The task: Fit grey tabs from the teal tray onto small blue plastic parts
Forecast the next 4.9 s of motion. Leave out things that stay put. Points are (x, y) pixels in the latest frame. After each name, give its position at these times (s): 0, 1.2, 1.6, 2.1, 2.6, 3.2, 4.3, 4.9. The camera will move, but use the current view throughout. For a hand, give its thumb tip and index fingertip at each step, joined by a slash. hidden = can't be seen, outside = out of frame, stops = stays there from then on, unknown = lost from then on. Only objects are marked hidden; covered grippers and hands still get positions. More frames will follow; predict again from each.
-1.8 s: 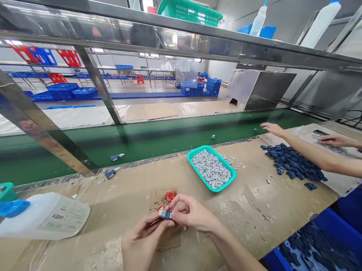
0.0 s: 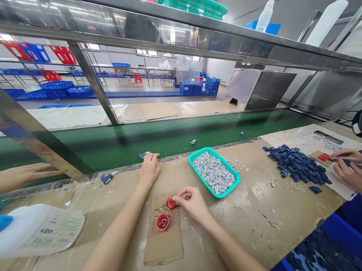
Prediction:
small blue plastic part: (193, 142) (181, 147) (181, 198) (192, 210) (197, 203) (161, 166) (150, 147) (152, 151)
small grey tab: (174, 199) (196, 186) (188, 196) (186, 208) hidden hidden hidden hidden
small grey tab: hidden hidden hidden hidden hidden hidden (194, 175) (176, 197)
left hand: (157, 161)/(161, 155) (181, 150)/(179, 146) (174, 201)/(170, 191) (181, 211)/(177, 200) (182, 212)/(181, 194) (156, 171)/(154, 163) (148, 152)/(139, 142) (151, 155)/(151, 146)
right hand: (174, 198)/(177, 199) (196, 185)/(197, 188) (193, 195)/(192, 197) (186, 209)/(188, 200) (187, 206)/(185, 204) (215, 170)/(212, 169) (196, 175)/(192, 176) (175, 197)/(177, 196)

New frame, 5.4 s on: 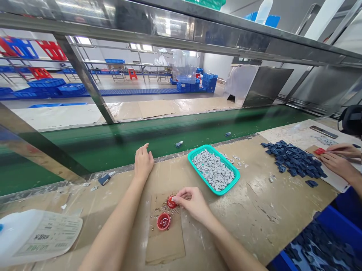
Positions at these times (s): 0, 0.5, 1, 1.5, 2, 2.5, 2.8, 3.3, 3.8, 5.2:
small blue plastic part: (147, 147) (116, 159) (116, 159) (116, 159) (116, 159) (116, 159) (116, 159) hidden hidden hidden
small blue plastic part: (179, 144) (178, 141) (197, 188) (222, 231) (227, 197) (163, 152) (169, 145) hidden hidden (146, 162)
small blue plastic part: (228, 134) (228, 134) (228, 134) (228, 134) (228, 134) (228, 134) (228, 134) (228, 134) (189, 138) (170, 266)
small grey tab: (173, 199) (183, 198) (193, 194) (188, 213) hidden hidden hidden hidden hidden hidden
small grey tab: hidden hidden hidden hidden hidden hidden hidden (184, 185) (173, 196) (172, 236)
left hand: (151, 153)/(149, 145) (176, 140)/(174, 138) (165, 190)/(157, 180) (182, 215)/(173, 204) (185, 204)/(177, 184) (155, 156)/(155, 150) (162, 150)/(162, 144) (182, 143)/(180, 139) (184, 146)/(182, 144) (166, 241)/(158, 228)
right hand: (173, 198)/(176, 200) (183, 198)/(185, 198) (196, 194)/(195, 196) (189, 216)/(191, 210) (187, 193)/(185, 195) (205, 160)/(201, 159) (206, 156)/(204, 158) (184, 185)/(183, 185) (173, 197)/(176, 196) (172, 240)/(176, 230)

